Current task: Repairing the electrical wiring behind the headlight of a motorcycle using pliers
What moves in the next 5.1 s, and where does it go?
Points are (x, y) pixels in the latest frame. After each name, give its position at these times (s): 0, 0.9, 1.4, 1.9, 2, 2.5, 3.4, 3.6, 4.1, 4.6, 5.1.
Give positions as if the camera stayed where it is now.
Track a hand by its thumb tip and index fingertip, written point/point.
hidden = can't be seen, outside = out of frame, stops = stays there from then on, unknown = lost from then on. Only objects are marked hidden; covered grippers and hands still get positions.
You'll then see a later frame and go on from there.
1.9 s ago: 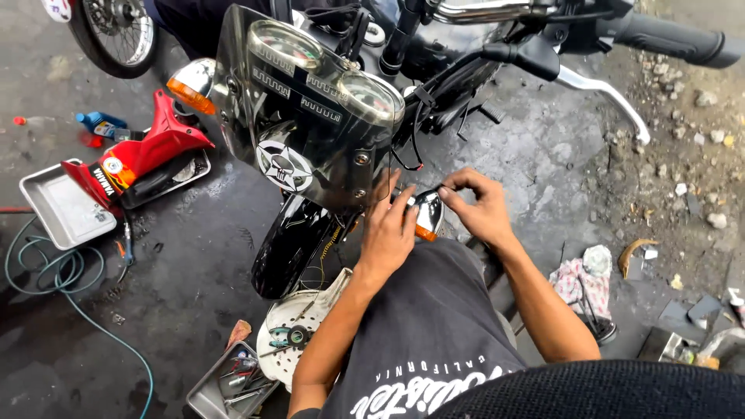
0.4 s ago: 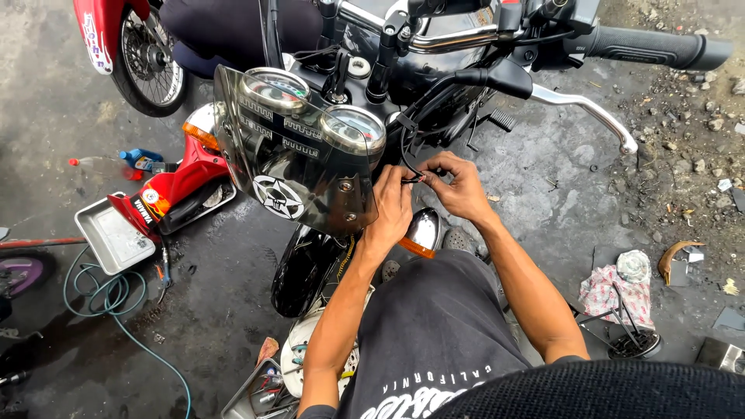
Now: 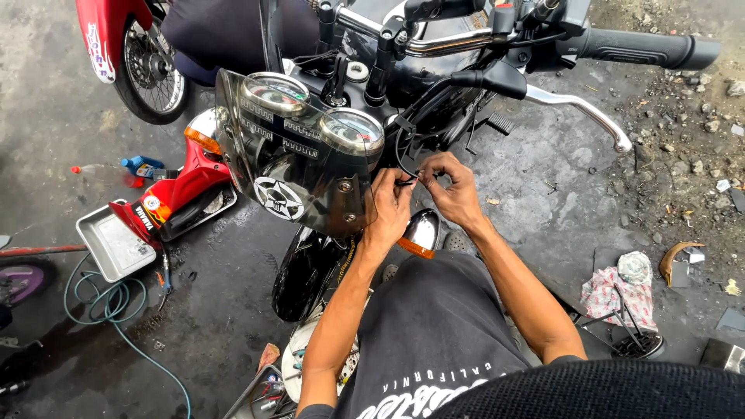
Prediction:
left hand: (407, 184)/(407, 181) (397, 189)/(388, 158) (401, 186)/(399, 161) (402, 185)/(412, 178) (411, 189)/(412, 182) (408, 187)/(411, 183) (402, 188)/(392, 161) (401, 188)/(391, 160) (419, 190)/(415, 183) (412, 186)/(411, 183) (401, 188)/(385, 158)
right hand: (418, 170)/(423, 173) (411, 189)/(405, 182) (406, 196)/(409, 187) (418, 185)/(419, 170) (420, 180)/(419, 174) (423, 173)/(434, 171) (417, 185)/(412, 184) (405, 194)/(414, 191) (421, 182)/(422, 177) (420, 172)/(422, 177) (406, 185)/(406, 180)

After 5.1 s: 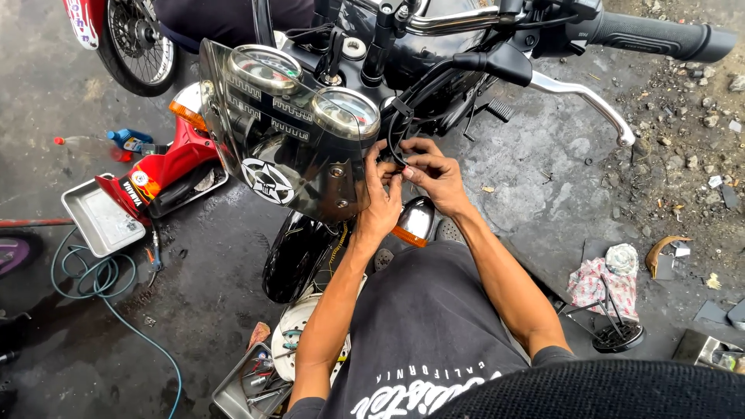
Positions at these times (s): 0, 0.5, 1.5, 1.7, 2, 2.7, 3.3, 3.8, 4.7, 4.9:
roll of black electrical tape: hidden hidden hidden hidden (308, 340) (308, 340) (308, 340) (308, 340) (376, 300) (410, 288)
left hand: (399, 174)/(383, 142) (396, 176)/(382, 141) (411, 165)/(411, 162) (416, 169)/(409, 171) (414, 174)/(409, 181) (413, 176)/(417, 174) (405, 214)/(404, 202) (329, 347)/(325, 345) (347, 331)/(348, 313) (381, 326)/(386, 307)
right hand: (403, 172)/(404, 167) (395, 185)/(412, 178) (423, 210)/(426, 215) (420, 316)/(413, 310) (452, 248)/(445, 241) (475, 240)/(485, 257) (428, 275)/(421, 260) (426, 285)/(418, 272) (345, 332)/(333, 315) (387, 329)/(389, 307)

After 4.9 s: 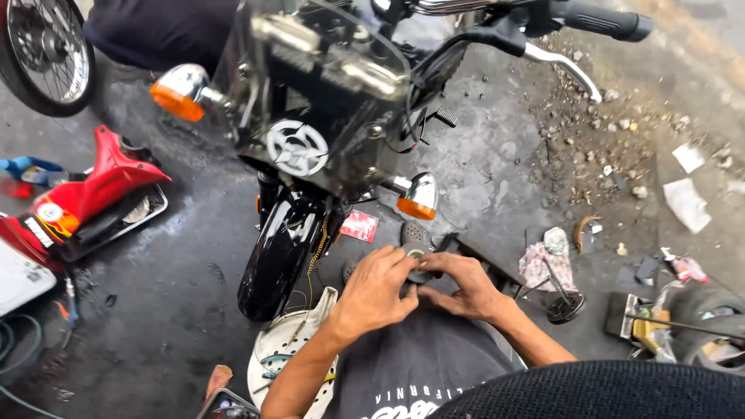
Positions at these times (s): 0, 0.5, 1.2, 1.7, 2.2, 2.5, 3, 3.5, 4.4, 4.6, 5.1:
roll of black electrical tape: (417, 263) (456, 195) (442, 168) (422, 144) (422, 139) (419, 145) (385, 138) (378, 157) (414, 149) (415, 148) (379, 141)
black cable with red wire ends: (407, 147) (407, 147) (407, 147) (407, 140) (416, 143) (414, 138) (416, 130) (411, 134) (416, 126) (417, 133) (414, 136)
left hand: (414, 287)/(417, 266) (473, 182)/(462, 160) (441, 151)/(435, 154) (414, 152)/(413, 152) (429, 146)/(419, 138) (422, 141)/(419, 134) (427, 137)/(425, 121) (410, 163)/(375, 145) (422, 141)/(424, 124) stops
right hand: (421, 288)/(421, 266) (484, 204)/(481, 184) (445, 152)/(441, 151) (422, 139)/(424, 132) (436, 140)/(421, 122) (434, 144)/(424, 131) (419, 140)/(411, 128) (421, 140)/(410, 135) (434, 151)/(429, 118) (437, 145)/(427, 119) (418, 147)/(407, 132)

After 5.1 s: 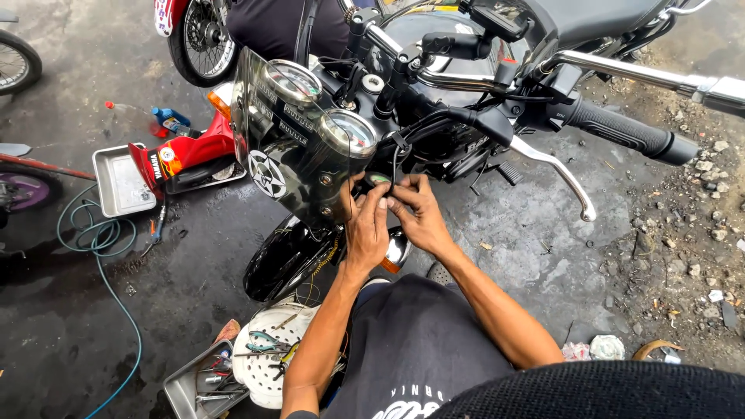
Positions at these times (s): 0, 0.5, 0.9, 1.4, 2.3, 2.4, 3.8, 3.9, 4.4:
roll of black electrical tape: (377, 182) (389, 212) (404, 214) (420, 209) (374, 183) (376, 183) (406, 203) (404, 202) (381, 182)
black cable with red wire ends: (392, 189) (401, 177) (402, 176) (404, 188) (391, 186) stops
left hand: (380, 199)/(391, 186) (412, 233)/(357, 177) (377, 208)/(393, 188) (402, 195)/(403, 195) (381, 223)/(388, 184) (386, 219)/(372, 176) (394, 194)/(398, 184) (389, 194)/(393, 178) (382, 213)/(388, 185)
right hand: (389, 200)/(381, 184) (391, 184)/(384, 178) (401, 184)/(397, 171) (408, 212)/(414, 178) (385, 202)/(386, 192) (389, 198)/(390, 187) (398, 211)/(401, 191) (395, 208)/(394, 192) (386, 204)/(386, 201)

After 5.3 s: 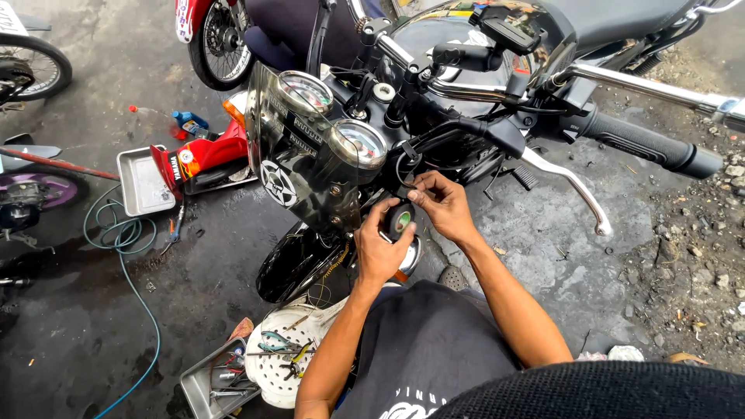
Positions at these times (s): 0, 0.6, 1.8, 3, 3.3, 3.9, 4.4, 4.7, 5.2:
roll of black electrical tape: (399, 220) (419, 193) (383, 190) (411, 190) (408, 191) (392, 192) (414, 212) (414, 210) (407, 253)
black cable with red wire ends: (406, 183) (395, 190) (398, 198) (391, 198) (396, 197) (398, 198) (408, 184) (402, 189) (395, 186)
left hand: (413, 226)/(396, 198) (399, 203)/(399, 201) (388, 229)/(396, 199) (404, 209)/(390, 193) (413, 208)/(395, 166) (401, 221)/(370, 180) (400, 217)/(401, 211) (405, 205)/(406, 195) (396, 195)/(400, 196)
right hand: (408, 191)/(413, 192) (400, 208)/(406, 185) (387, 215)/(384, 199) (388, 208)/(393, 207) (404, 215)/(402, 198) (397, 208)/(394, 200) (410, 191)/(416, 184) (400, 195)/(405, 190) (407, 202)/(405, 193)

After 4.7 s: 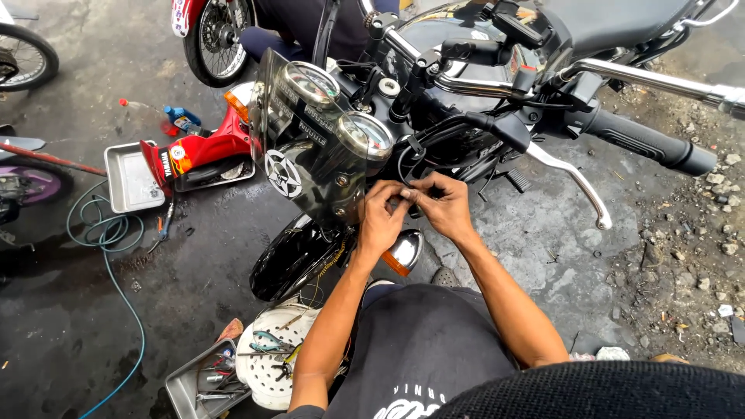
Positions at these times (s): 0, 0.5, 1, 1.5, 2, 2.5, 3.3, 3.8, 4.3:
roll of black electrical tape: (417, 205) (411, 246) (404, 301) hidden hidden hidden hidden hidden hidden
black cable with red wire ends: (405, 184) (399, 181) (401, 183) (399, 184) (416, 177) (420, 196) hidden hidden hidden
left hand: (408, 200)/(410, 190) (400, 190)/(402, 191) (406, 192)/(405, 189) (405, 225)/(391, 187) (303, 228)/(293, 216) (292, 208)/(281, 202) (294, 204)/(292, 206) (283, 209)/(281, 212) (284, 212)/(282, 212)
right hand: (404, 189)/(409, 185) (410, 196)/(408, 188) (405, 341)/(389, 324) (406, 204)/(408, 190) (413, 189)/(413, 190) (408, 188)/(412, 204) (380, 180)/(386, 187) (369, 174)/(382, 185) (377, 186)/(382, 185)

